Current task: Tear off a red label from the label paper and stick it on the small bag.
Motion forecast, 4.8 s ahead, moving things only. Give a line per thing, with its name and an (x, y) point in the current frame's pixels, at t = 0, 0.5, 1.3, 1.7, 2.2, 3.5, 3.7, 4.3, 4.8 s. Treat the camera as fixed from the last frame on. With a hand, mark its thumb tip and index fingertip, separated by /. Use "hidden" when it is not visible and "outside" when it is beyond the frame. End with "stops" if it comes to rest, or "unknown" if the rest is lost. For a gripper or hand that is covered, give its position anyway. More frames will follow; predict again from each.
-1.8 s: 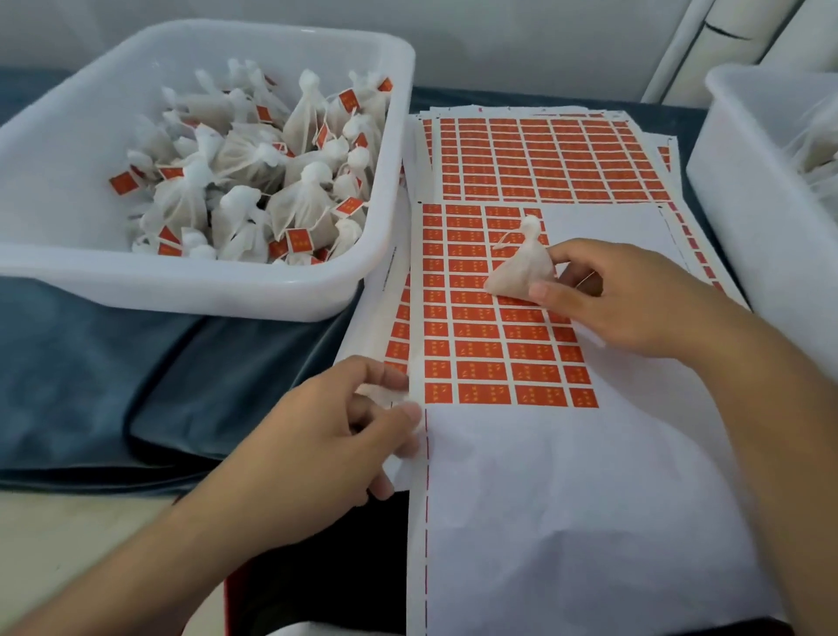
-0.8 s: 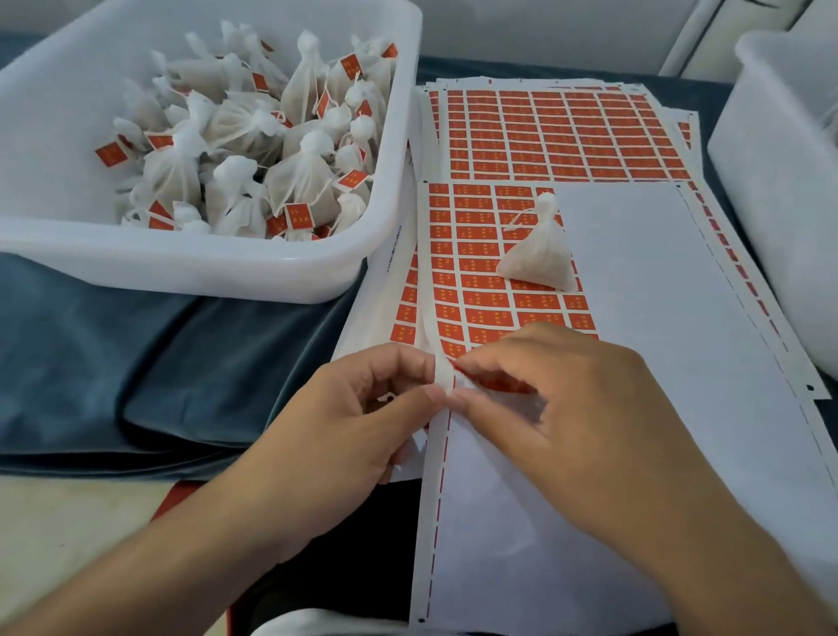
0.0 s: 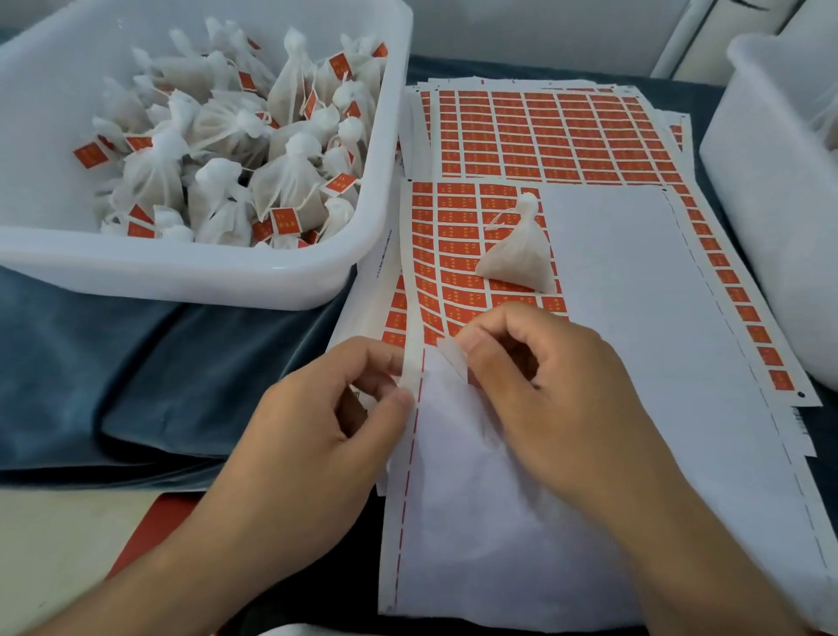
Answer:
small white drawstring bag: (520, 254) (520, 254) (518, 248) (521, 254) (526, 275) (519, 282) (507, 207) (503, 194) (493, 210)
red label: (453, 353) (646, 123) (619, 122) (600, 145) (568, 185) (555, 163) (576, 146) (592, 145) (567, 159)
sheet of red labels: (583, 387) (573, 373) (575, 354) stops
left hand: (405, 393)/(418, 381) (420, 385)/(428, 303) (528, 149)/(550, 168) (533, 176)/(569, 111) (550, 218)/(606, 159) (581, 163)/(591, 119) (595, 153)/(576, 104) (577, 161)/(575, 142) (549, 166)/(552, 178)
right hand: (464, 335)/(461, 350) (676, 109)/(641, 122) (625, 128)/(619, 130) (604, 150)/(604, 150) (563, 191)/(576, 177) (551, 172)/(555, 160) (570, 147)/(576, 147) (587, 135)/(603, 131) (566, 151)/(572, 125)

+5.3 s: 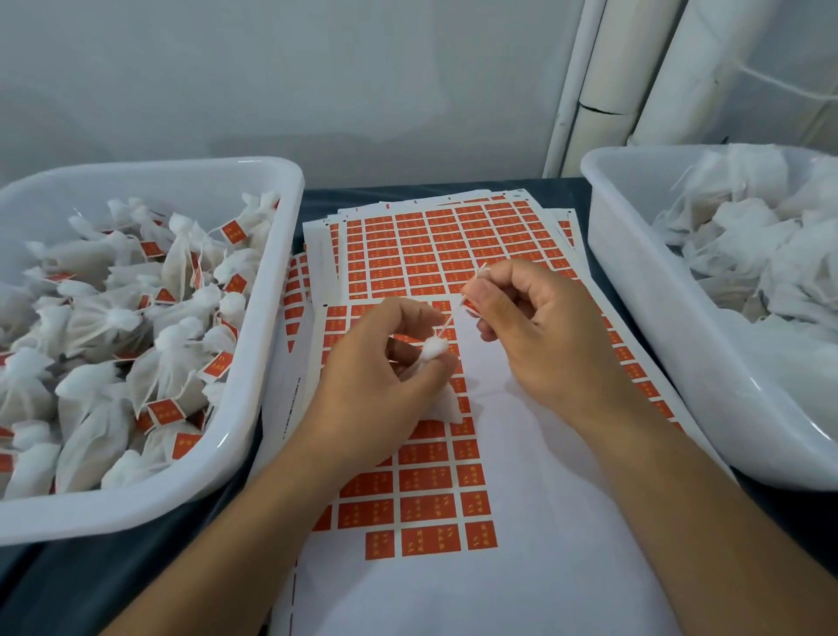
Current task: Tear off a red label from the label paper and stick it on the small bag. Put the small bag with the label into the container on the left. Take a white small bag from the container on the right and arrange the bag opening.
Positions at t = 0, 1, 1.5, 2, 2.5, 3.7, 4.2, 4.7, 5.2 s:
small white drawstring bag: (441, 387) (63, 306) (109, 304) (108, 311) stops
small white drawstring bag: hidden hidden hidden hidden hidden hidden (663, 93) (401, 292) (433, 354)
red label: (471, 303) (95, 238) (206, 233) hidden hidden hidden hidden hidden hidden
left hand: (461, 349)/(447, 322) (84, 260)/(53, 227) (155, 239)/(176, 192) (542, 388)/(527, 413) (436, 362)/(440, 358) (445, 363)/(442, 369) (441, 338)/(442, 363) (373, 267)/(395, 252) (439, 319)/(452, 341)
right hand: (469, 277)/(466, 289) (465, 278)/(432, 288) (463, 292)/(435, 307) (484, 273)/(464, 290) (471, 210)/(465, 249) (716, 174)/(721, 186) outside/(685, 54) (424, 218)/(409, 277) (430, 280)/(422, 259)

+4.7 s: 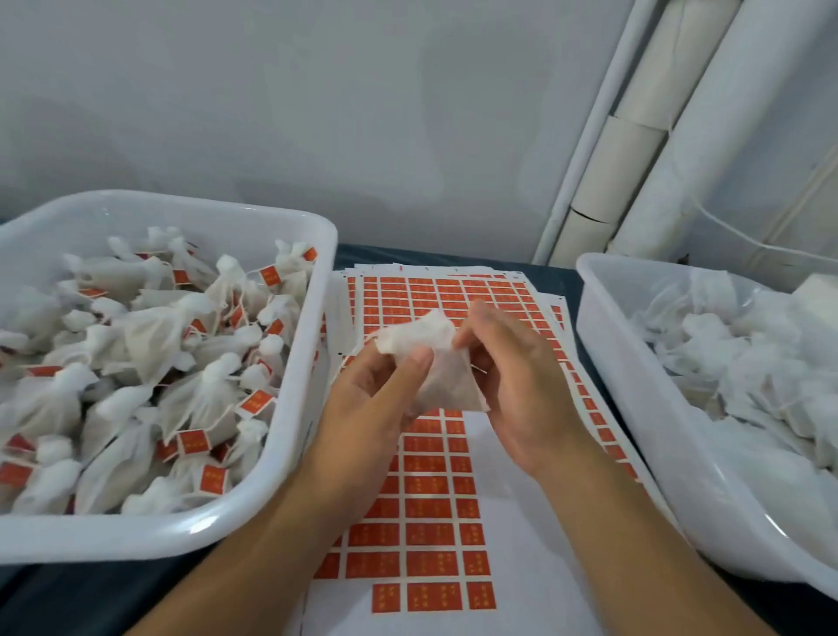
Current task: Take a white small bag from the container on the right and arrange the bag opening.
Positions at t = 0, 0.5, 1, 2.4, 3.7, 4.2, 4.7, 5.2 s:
small white drawstring bag: (439, 361) (456, 418) (470, 429) (418, 365) (439, 394) (406, 371) (433, 412) (456, 442)
left hand: (426, 339)/(431, 323) (464, 386)/(470, 408) (474, 391)/(477, 417) (411, 352)/(445, 357) (426, 385)/(477, 395) (399, 353)/(438, 372) (460, 425)/(439, 461) (439, 408)/(449, 472)
right hand: (469, 303)/(445, 348) (463, 353)/(456, 333) (457, 363)/(447, 361) (439, 391)/(421, 397) (468, 385)/(443, 389) (463, 369)/(448, 374) (446, 379)/(440, 378) (446, 393)/(424, 376)

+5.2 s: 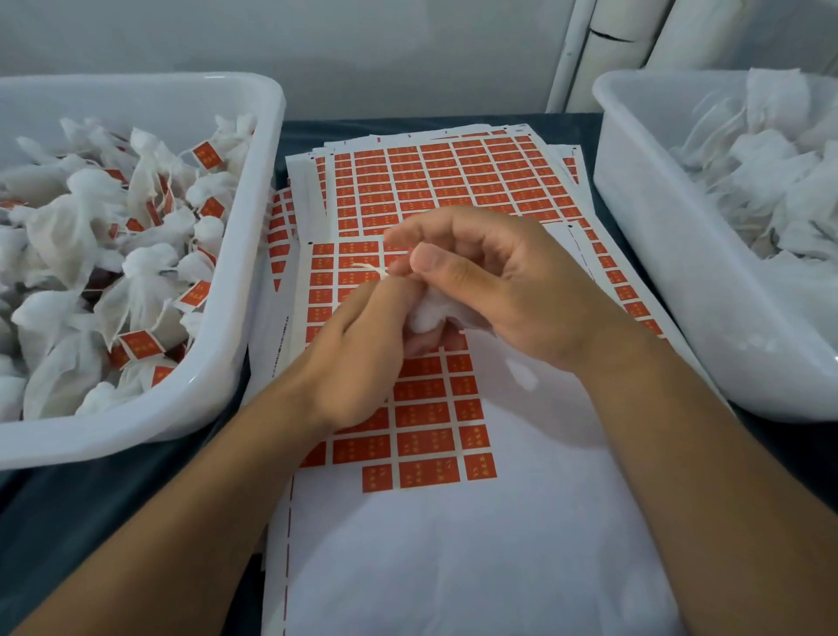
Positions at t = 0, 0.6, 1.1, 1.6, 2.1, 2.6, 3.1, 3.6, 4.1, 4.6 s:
small white drawstring bag: (439, 311) (417, 309) (401, 313) (412, 287) (433, 264) (436, 267) (441, 270) (439, 274) (437, 284) (439, 288)
left hand: (415, 274)/(437, 345) (396, 255)/(436, 278) (367, 252)/(404, 264) (360, 245)/(395, 254) (402, 242)/(443, 255) (432, 247)/(442, 271) (415, 233)/(430, 259) (409, 231)/(421, 249) (417, 233)/(411, 242) (406, 217)/(424, 250)
right hand: (418, 253)/(391, 238) (413, 269)/(407, 255) (390, 281)/(368, 246) (388, 289)/(381, 253) (429, 227)/(414, 224) (431, 224)/(415, 225) (432, 221)/(417, 251) (445, 223)/(410, 228) (433, 231)/(405, 233) (424, 226)/(397, 254)

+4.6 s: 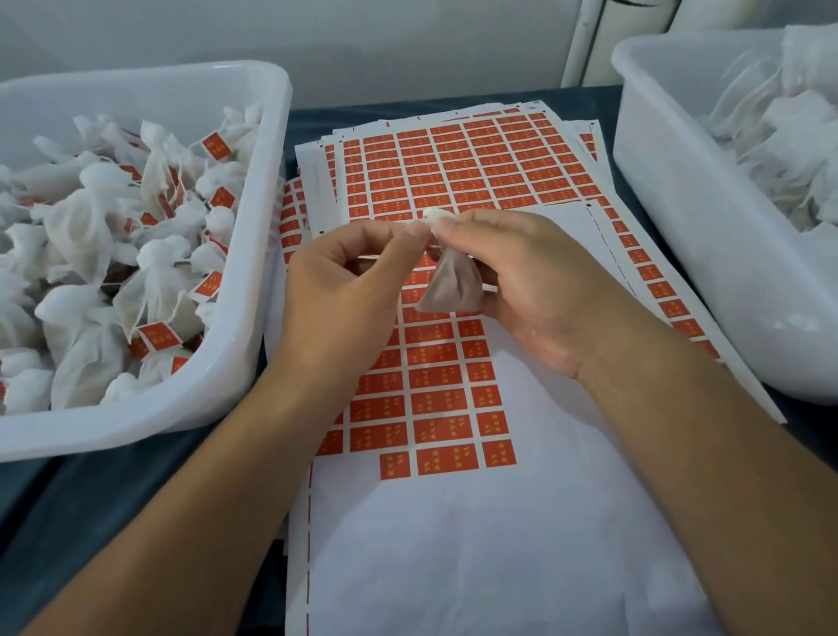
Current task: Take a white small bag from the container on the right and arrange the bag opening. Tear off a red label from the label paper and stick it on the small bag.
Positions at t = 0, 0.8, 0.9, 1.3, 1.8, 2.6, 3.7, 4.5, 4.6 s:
small white drawstring bag: (452, 271) (453, 209) (451, 218) (470, 223) (425, 292) (438, 306) stops
red label: (412, 463) (412, 463) (412, 463) (412, 463) (412, 463) (412, 463) (439, 471) (430, 444) (435, 428)
sheet of red labels: (511, 428) (511, 428) (511, 428) (511, 428) (511, 428) (520, 431) (534, 466) (529, 449) (515, 445)
left hand: (416, 199)/(436, 233) (336, 177)/(356, 175) (338, 171)/(363, 171) (295, 150)/(308, 149) (368, 185)/(361, 162) (286, 479)/(297, 465) (372, 477)/(407, 451) (386, 504)/(397, 440) (375, 518)/(370, 425)
right hand: (436, 208)/(408, 238) (445, 194)/(441, 184) (434, 201)/(430, 182) (436, 216)/(444, 143) (394, 269)/(409, 261) (461, 343)/(483, 285) (382, 560)/(394, 463) (392, 453)/(424, 467) (394, 432)/(419, 442)

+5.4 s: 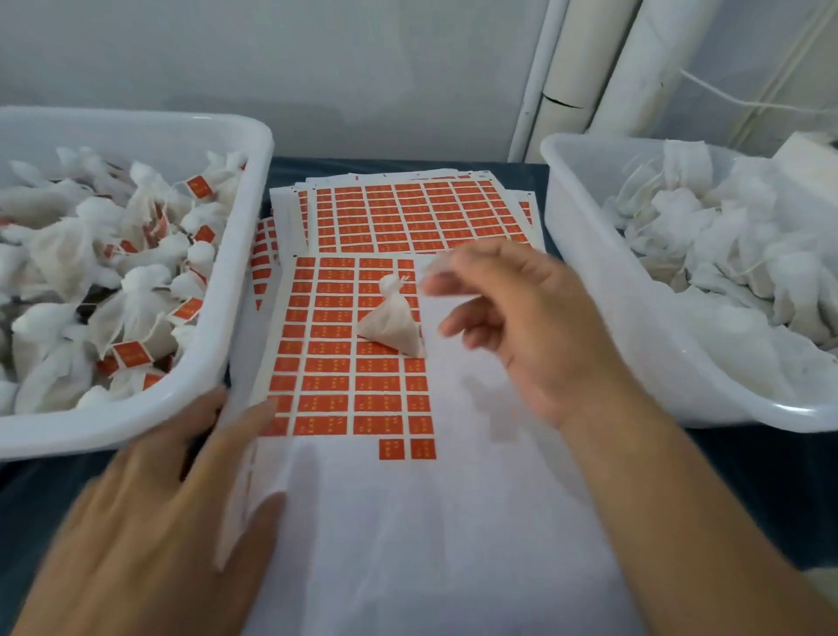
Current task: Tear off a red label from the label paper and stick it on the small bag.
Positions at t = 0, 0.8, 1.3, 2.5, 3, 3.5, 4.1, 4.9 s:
small white drawstring bag: (392, 321) (404, 338) (408, 319) (410, 343) (413, 347) (409, 343) (407, 344) (370, 280)
red label: (439, 273) (453, 228) (461, 216) (410, 263) (408, 268) (404, 256) (399, 261) (418, 235)
left hand: (286, 505)/(283, 401) (411, 284)/(421, 279) (409, 259)/(434, 252) (421, 276)/(428, 226) (425, 280)/(434, 230) (406, 249)/(398, 200) (423, 255)/(404, 208) (422, 239)/(412, 232)
right hand: (449, 245)/(430, 263) (470, 209)/(460, 217) (479, 204)/(472, 196) (419, 252)/(427, 243) (416, 255)/(432, 242) (410, 251)/(422, 220) (409, 255)/(411, 250) (427, 220)/(437, 214)

